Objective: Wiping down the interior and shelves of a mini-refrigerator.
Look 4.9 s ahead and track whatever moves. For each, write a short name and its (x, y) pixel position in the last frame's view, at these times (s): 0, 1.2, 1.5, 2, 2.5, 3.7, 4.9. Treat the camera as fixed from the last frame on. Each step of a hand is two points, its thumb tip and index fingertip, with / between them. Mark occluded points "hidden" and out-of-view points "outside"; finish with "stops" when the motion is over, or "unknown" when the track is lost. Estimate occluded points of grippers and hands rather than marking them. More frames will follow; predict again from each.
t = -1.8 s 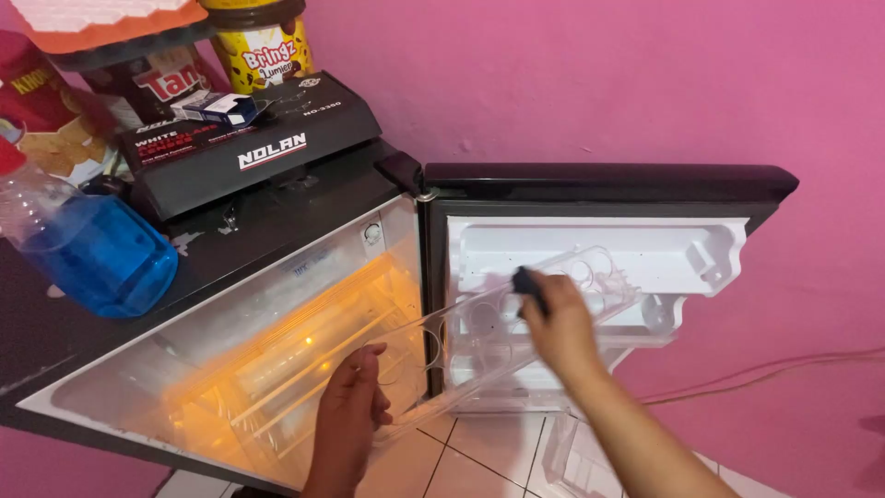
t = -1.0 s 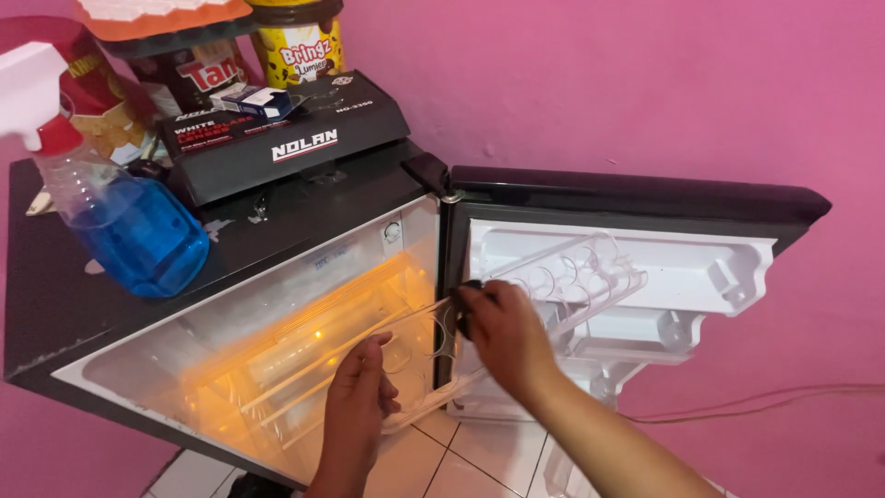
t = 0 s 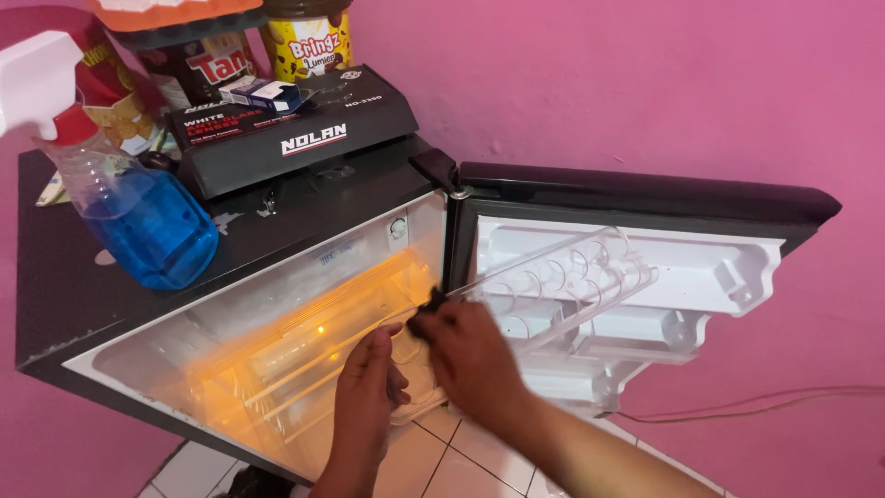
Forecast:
clear plastic egg tray: (514, 315) (490, 330) (479, 332) (488, 334) (482, 331) (482, 334) (477, 324)
black cleaning cloth: (427, 315) (558, 298) (467, 343) (391, 414) (508, 332) (467, 303) (506, 327)
left hand: (379, 338)/(400, 330) (359, 345)/(382, 342) (356, 360)/(378, 355) (357, 364)/(380, 356) (360, 345)/(381, 340) (363, 351)/(383, 346) (345, 337)/(368, 335)
right hand: (438, 346)/(422, 317) (562, 305)/(567, 284) (469, 356)/(467, 328) (390, 449)/(389, 423) (502, 351)/(515, 342) (470, 308)/(458, 283) (509, 358)/(503, 328)

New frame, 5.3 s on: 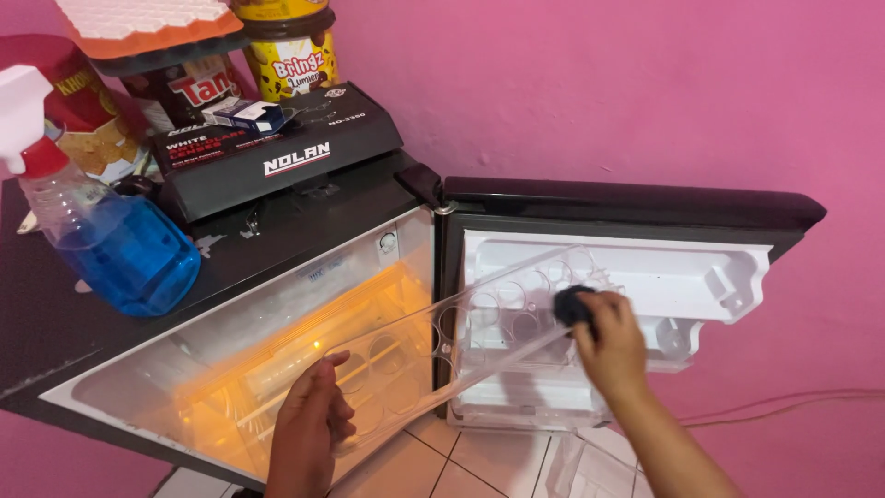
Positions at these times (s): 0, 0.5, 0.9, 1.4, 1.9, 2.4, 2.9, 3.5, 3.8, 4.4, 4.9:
clear plastic egg tray: (463, 343) (466, 349) (461, 353) (463, 349) (465, 342) (495, 349) (493, 352) (479, 352) (465, 354) (466, 351) (477, 343)
black cleaning cloth: (574, 307) (612, 313) (605, 322) (610, 325) (618, 321) (634, 314) (619, 319) (634, 332) (667, 282) (551, 280) (396, 335)
left hand: (323, 366)/(346, 359) (323, 364)/(347, 360) (326, 362)/(348, 362) (321, 363)/(348, 359) (320, 356)/(328, 360) (343, 364)/(349, 384) (336, 364)/(343, 368) (313, 361)/(320, 358) (323, 359)/(323, 356) (322, 360)/(327, 352) (327, 356)/(331, 350)
right hand: (579, 322)/(583, 296) (629, 292)/(632, 295) (610, 300)/(615, 295) (613, 306)/(613, 299) (627, 306)/(632, 291) (642, 303)/(651, 274) (637, 307)/(647, 281) (653, 299)/(636, 307) (671, 289)/(677, 269) (548, 296)/(559, 280) (416, 355)/(406, 334)

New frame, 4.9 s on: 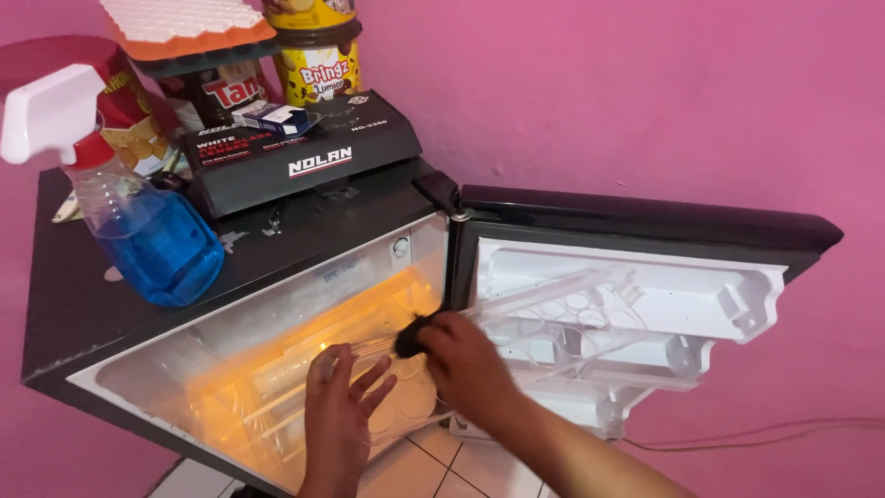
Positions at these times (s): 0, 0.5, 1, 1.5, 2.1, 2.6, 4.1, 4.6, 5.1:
clear plastic egg tray: (491, 349) (494, 355) (478, 355) (467, 350) (483, 339) (478, 353) (467, 347) (468, 344) (467, 362)
black cleaning cloth: (412, 336) (374, 364) (481, 334) (584, 282) (445, 336) (394, 386) (461, 370) (389, 411) (531, 345)
left hand: (343, 353)/(347, 348) (344, 358)/(348, 351) (343, 349)/(346, 341) (311, 350)/(317, 342) (324, 357)/(330, 349) (338, 359)/(338, 349) (317, 358)/(319, 349) (310, 363)/(314, 354) (309, 362)/(315, 352)
right hand: (430, 357)/(422, 335) (398, 400)/(383, 391) (494, 353)/(486, 334) (594, 304)/(597, 293) (404, 374)/(402, 357) (384, 436)/(371, 410) (455, 379)/(458, 361) (392, 452)/(381, 433) (541, 360)/(537, 332)

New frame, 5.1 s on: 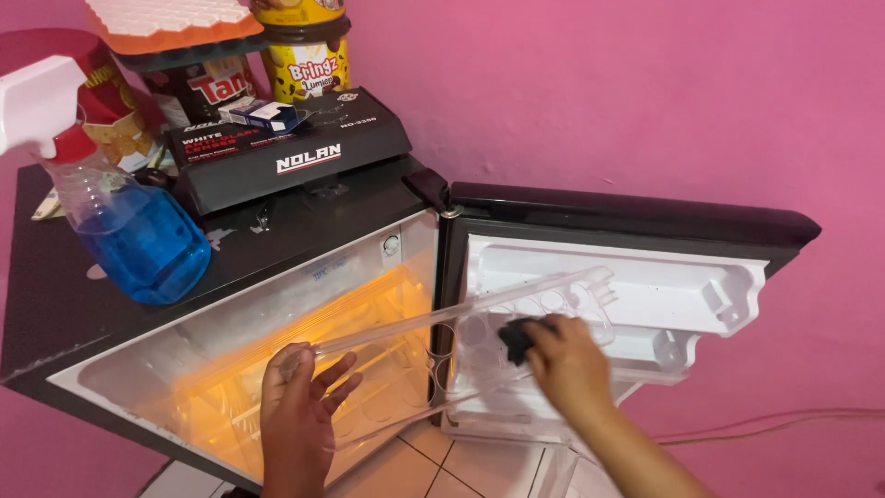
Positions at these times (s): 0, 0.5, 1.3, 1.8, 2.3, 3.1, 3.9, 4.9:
clear plastic egg tray: (459, 354) (464, 348) (413, 305) (371, 248) (349, 193) (329, 157) (328, 162) (315, 151)
black cleaning cloth: (521, 338) (623, 313) (573, 299) (438, 308) (408, 237) (380, 180) (381, 205) (389, 279)
left hand: (302, 356)/(308, 346) (282, 353)/(290, 342) (200, 357)/(207, 345) (170, 322)/(173, 316) (198, 253)/(192, 244) (268, 216)/(207, 214) (160, 252)/(144, 247) (113, 153)/(91, 104)
right hand: (532, 352)/(528, 326) (651, 315)/(646, 302) (581, 265)/(554, 269) (433, 268)/(410, 261) (402, 201)/(389, 185) (376, 144)/(367, 150) (376, 169)/(379, 173) (401, 278)/(390, 253)

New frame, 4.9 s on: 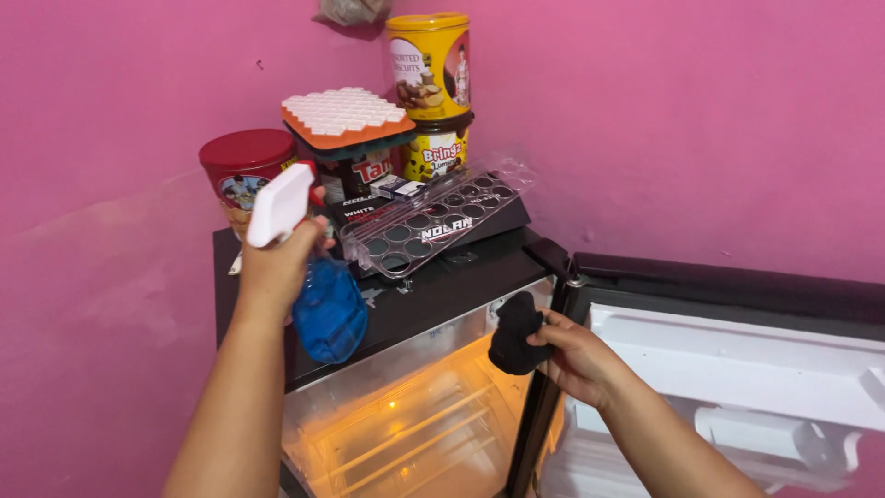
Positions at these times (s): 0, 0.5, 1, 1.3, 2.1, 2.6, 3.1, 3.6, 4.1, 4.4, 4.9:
black cleaning cloth: (517, 335) (556, 363) (618, 410) (721, 461) (863, 475) outside outside outside outside outside (780, 393)
spray bottle of blue cleaner: (315, 279) (342, 351) (459, 427) (507, 444) (610, 458) (646, 459) (653, 451) (721, 466) (705, 472) (660, 456) (600, 426)
left hand: (321, 220)/(307, 183) (358, 285)/(341, 223) (489, 377)/(489, 344) (546, 407)/(547, 375) (652, 416)/(633, 380) (695, 416)/(671, 384) (692, 394)/(667, 371) (786, 421)/(772, 398) (779, 429)/(760, 403) (723, 411)/(701, 374) (649, 378)/(623, 339)
right hand: (531, 334)/(517, 310) (566, 324)/(551, 336) (651, 407)/(630, 401) (756, 415)/(706, 407) outside/(848, 429) outside outside outside outside outside (817, 372)/(787, 370)

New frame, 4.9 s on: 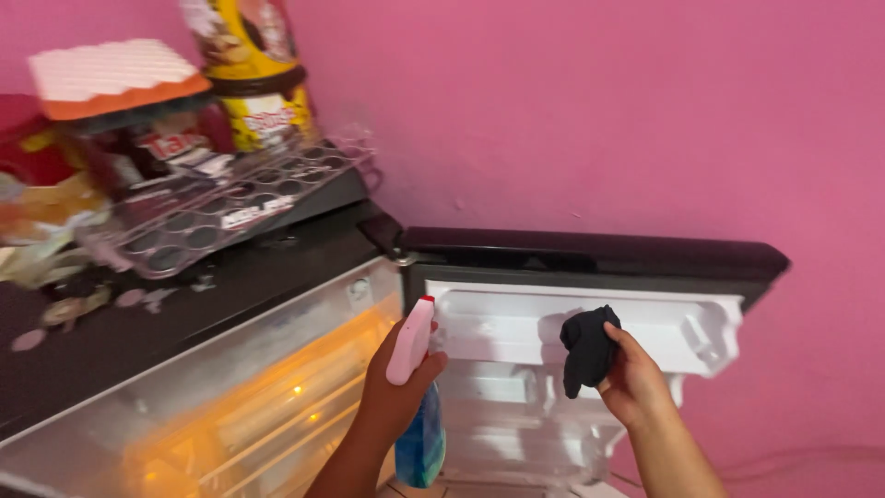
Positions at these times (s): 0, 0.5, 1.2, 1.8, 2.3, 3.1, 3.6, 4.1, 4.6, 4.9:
black cleaning cloth: (588, 347) (467, 305) (420, 311) (396, 306) (436, 308) (577, 362) (637, 374) (704, 331) (661, 310) (628, 307)
spray bottle of blue cleaner: (418, 407) (265, 383) (17, 309) (56, 299) (52, 312) (52, 312) hidden hidden hidden hidden
left hand: (443, 357)/(426, 318) (263, 329)/(237, 282) outside (1, 205)/outside outside (419, 331)/(403, 303) (444, 329)/(422, 306) (448, 324)/(422, 298) (442, 326)/(426, 294) (440, 323)/(422, 293)
right hand: (614, 325)/(595, 325) (484, 276)/(466, 278) (437, 283)/(423, 289) (421, 284)/(407, 289) (461, 293)/(448, 293) (594, 346)/(585, 343) (650, 365)/(641, 356) (701, 344)/(713, 328) (661, 329)/(657, 316) (628, 319)/(625, 314)

